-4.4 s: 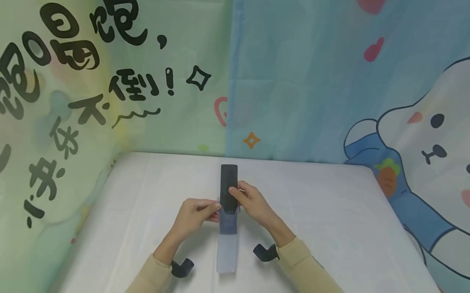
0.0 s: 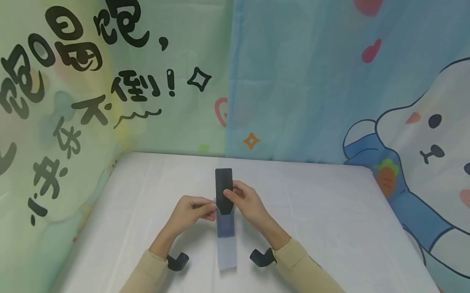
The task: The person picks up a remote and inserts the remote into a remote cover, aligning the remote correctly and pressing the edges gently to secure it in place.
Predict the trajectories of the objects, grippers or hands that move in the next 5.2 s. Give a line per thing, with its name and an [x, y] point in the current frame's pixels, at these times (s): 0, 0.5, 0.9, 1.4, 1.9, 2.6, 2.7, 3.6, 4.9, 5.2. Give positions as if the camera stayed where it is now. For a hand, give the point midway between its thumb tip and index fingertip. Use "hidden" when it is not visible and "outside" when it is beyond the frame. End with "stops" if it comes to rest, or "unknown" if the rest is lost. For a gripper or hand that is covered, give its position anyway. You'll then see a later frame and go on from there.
black remote control: [225, 202] [224, 201] [227, 202] [223, 208] [215, 207] [216, 205] [217, 205] [226, 208] [231, 208] [231, 209]
translucent remote cover: [226, 238] [225, 235] [225, 235] [225, 244] [213, 242] [219, 238] [219, 237] [224, 241] [233, 237] [233, 236]
left hand: [232, 202] [232, 193] [236, 188] [236, 184] [232, 181] [235, 180] [235, 179] [237, 186] [238, 196] [238, 195]
right hand: [239, 185] [239, 184] [241, 186] [240, 190] [240, 208] [242, 194] [241, 192] [242, 183] [243, 176] [244, 177]

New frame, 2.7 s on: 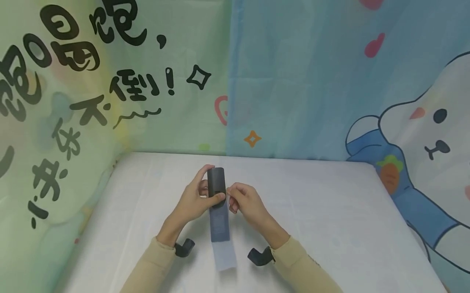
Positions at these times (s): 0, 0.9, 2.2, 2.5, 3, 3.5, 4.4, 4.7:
black remote control: [218, 204] [227, 207] [233, 207] [233, 208] [233, 209] [223, 213] [222, 209] [223, 209]
translucent remote cover: [221, 237] [227, 240] [235, 237] [235, 236] [233, 234] [220, 238] [223, 232] [225, 231]
left hand: [236, 179] [238, 185] [239, 196] [239, 195] [241, 195] [241, 185] [239, 181] [241, 180]
right hand: [243, 191] [244, 182] [244, 175] [245, 176] [248, 177] [247, 178] [248, 201] [248, 193]

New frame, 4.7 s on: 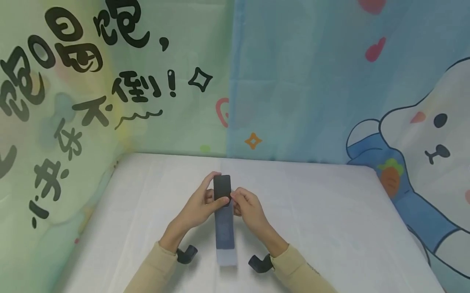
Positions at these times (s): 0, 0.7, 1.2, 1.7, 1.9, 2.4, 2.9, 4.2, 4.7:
left hand: [241, 182] [233, 182] [229, 179] [235, 195] [232, 203] [229, 196] [230, 194] [235, 180] [241, 180]
right hand: [249, 195] [242, 194] [240, 186] [240, 183] [241, 183] [236, 186] [237, 187] [245, 202] [248, 202]

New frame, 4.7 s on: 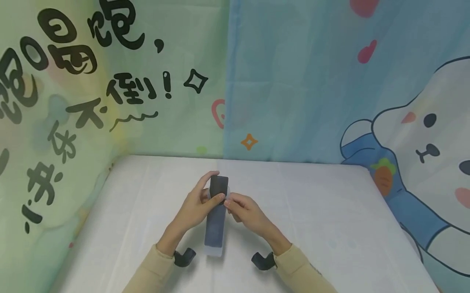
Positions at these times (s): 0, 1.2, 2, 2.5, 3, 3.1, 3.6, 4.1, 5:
black remote control: [217, 211] [226, 210] [234, 216] [232, 219] [231, 218] [230, 218] [226, 218] [230, 214] [222, 211]
translucent remote cover: [215, 227] [225, 224] [236, 232] [232, 235] [231, 235] [231, 234] [226, 232] [229, 227] [223, 224]
left hand: [237, 181] [244, 179] [241, 206] [238, 206] [233, 203] [233, 201] [231, 192] [241, 182] [237, 182]
right hand: [245, 203] [250, 179] [247, 180] [244, 181] [242, 183] [242, 183] [240, 182] [246, 179] [250, 193]

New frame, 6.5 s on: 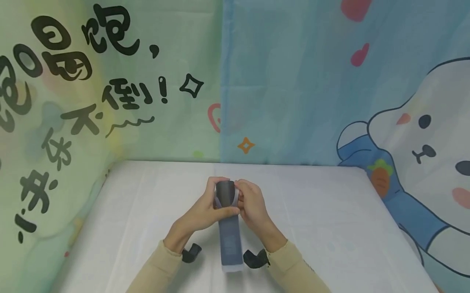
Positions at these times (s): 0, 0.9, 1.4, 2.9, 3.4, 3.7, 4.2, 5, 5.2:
black remote control: [228, 222] [225, 225] [224, 219] [223, 217] [217, 218] [212, 222] [214, 226] [215, 224] [220, 219]
translucent remote cover: [230, 234] [224, 236] [222, 232] [223, 227] [219, 229] [211, 232] [213, 234] [212, 234] [218, 229]
left hand: [248, 190] [240, 199] [233, 207] [239, 187] [235, 186] [236, 186] [237, 188] [227, 182] [228, 195]
right hand: [254, 187] [241, 192] [241, 187] [242, 180] [242, 198] [241, 205] [241, 194] [233, 189] [238, 185]

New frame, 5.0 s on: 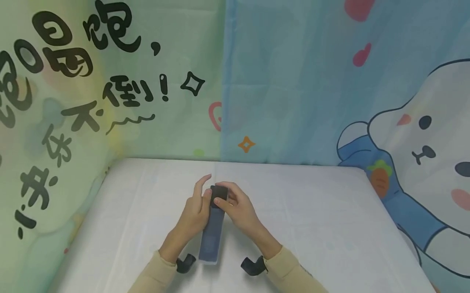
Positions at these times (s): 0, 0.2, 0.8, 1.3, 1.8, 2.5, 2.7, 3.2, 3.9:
black remote control: [214, 223] [220, 218] [220, 223] [222, 225] [224, 214] [219, 216] [224, 222] [232, 215] [234, 217]
translucent remote cover: [212, 233] [218, 228] [219, 232] [222, 233] [223, 222] [219, 225] [224, 230] [232, 224] [234, 226]
left hand: [227, 181] [228, 194] [228, 200] [231, 197] [239, 203] [242, 197] [245, 202] [239, 213] [237, 209]
right hand: [233, 188] [238, 184] [232, 190] [235, 190] [238, 184] [244, 183] [240, 184] [245, 179] [241, 179]

